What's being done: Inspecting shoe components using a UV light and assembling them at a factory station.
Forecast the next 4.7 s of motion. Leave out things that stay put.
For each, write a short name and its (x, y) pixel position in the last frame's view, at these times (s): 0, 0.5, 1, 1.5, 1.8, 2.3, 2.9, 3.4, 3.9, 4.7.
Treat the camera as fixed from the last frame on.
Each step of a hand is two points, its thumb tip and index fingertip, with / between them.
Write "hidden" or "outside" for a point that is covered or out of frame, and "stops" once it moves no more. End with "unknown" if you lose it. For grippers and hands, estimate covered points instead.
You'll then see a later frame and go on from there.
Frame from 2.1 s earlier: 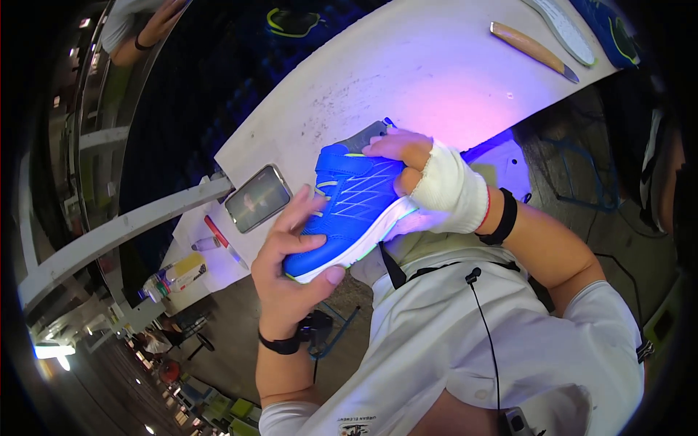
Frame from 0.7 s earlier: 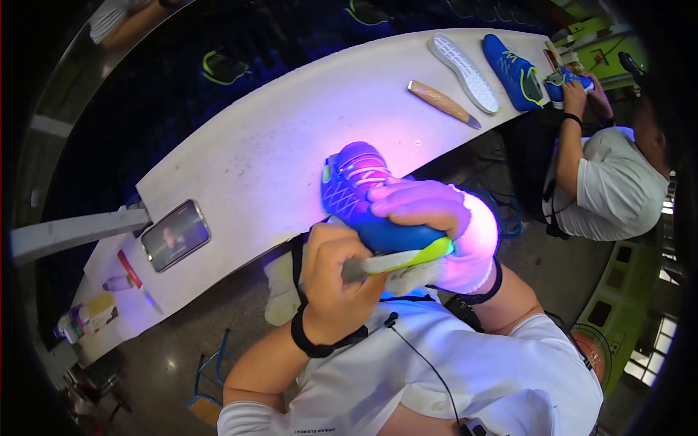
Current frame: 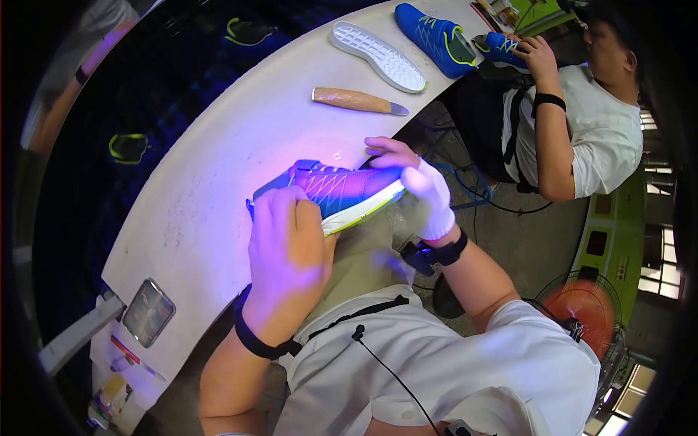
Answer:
blue sneaker with white and lime sole: (333, 196) (311, 197) (203, 220) (183, 232) (263, 204) (290, 295) (241, 306) hidden hidden hidden
left hand: (326, 237)/(317, 221) (271, 261)/(240, 192) (244, 260)/(193, 185) (226, 239)/(181, 213) (285, 235)/(221, 165) (271, 325)/(247, 262) (283, 336)/(218, 314) unknown
right hand: (399, 187)/(379, 163) (358, 173)/(350, 160) (186, 208)/(176, 179) (139, 175)/(142, 188) (240, 149)/(218, 160) (327, 354)/(258, 274) (274, 322)/(229, 254) (345, 105)/(351, 86) (335, 115)/(338, 98) (314, 115)/(316, 104)

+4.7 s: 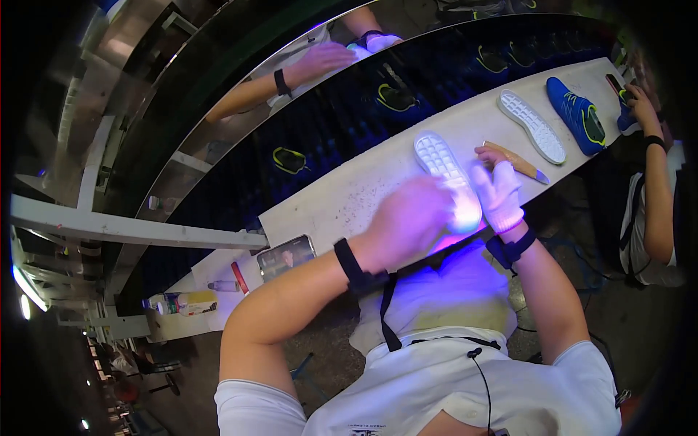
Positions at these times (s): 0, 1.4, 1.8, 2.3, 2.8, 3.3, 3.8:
blue laced shoe upper: (292, 162) (391, 181) (394, 235) (398, 250) (405, 263) (408, 266) (384, 262)
white and lime shoe sole: (445, 177) (492, 189) (494, 196) (433, 278) (428, 301) (426, 309) (388, 300)
left hand: (431, 213)/(439, 194) (414, 189)/(393, 180) (430, 246)/(404, 210) (410, 289)/(403, 280) (420, 317)/(389, 304) (418, 327)/(383, 312) (343, 299)/(353, 280)
right hand: (479, 164)/(482, 156) (505, 204)/(506, 185) (522, 198)/(517, 178) (440, 289)/(453, 264) (429, 315)/(442, 289) (423, 323)/(448, 291) (402, 301)/(418, 274)

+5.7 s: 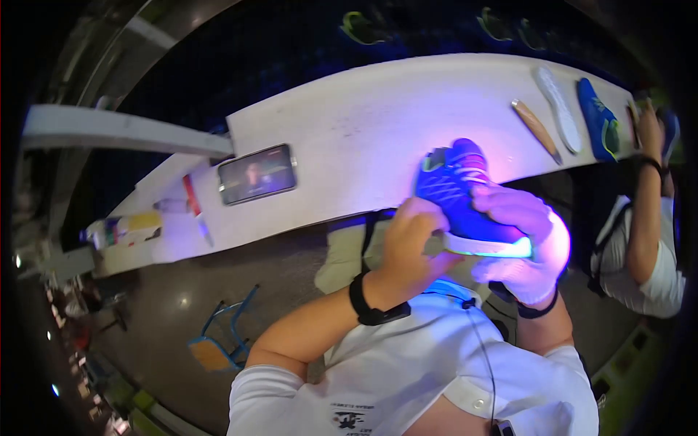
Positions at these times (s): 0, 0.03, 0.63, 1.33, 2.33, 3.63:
blue laced shoe upper: (464, 198) (465, 195) (491, 187) (481, 152) (424, 121) (328, 84)
white and lime shoe sole: (485, 247) (486, 246) (502, 223) (475, 183) hidden (385, 126)
left hand: (462, 247)/(448, 225) (465, 250)/(448, 229) (467, 230)/(463, 211) (438, 201)/(448, 143) (445, 157)/(409, 116) (271, 168)/(219, 111)
right hand: (465, 287)/(491, 209) (464, 285)/(490, 209) (526, 233)/(529, 201) (513, 180)/(508, 170) (454, 59)/(428, 67) (488, 138)/(499, 113)

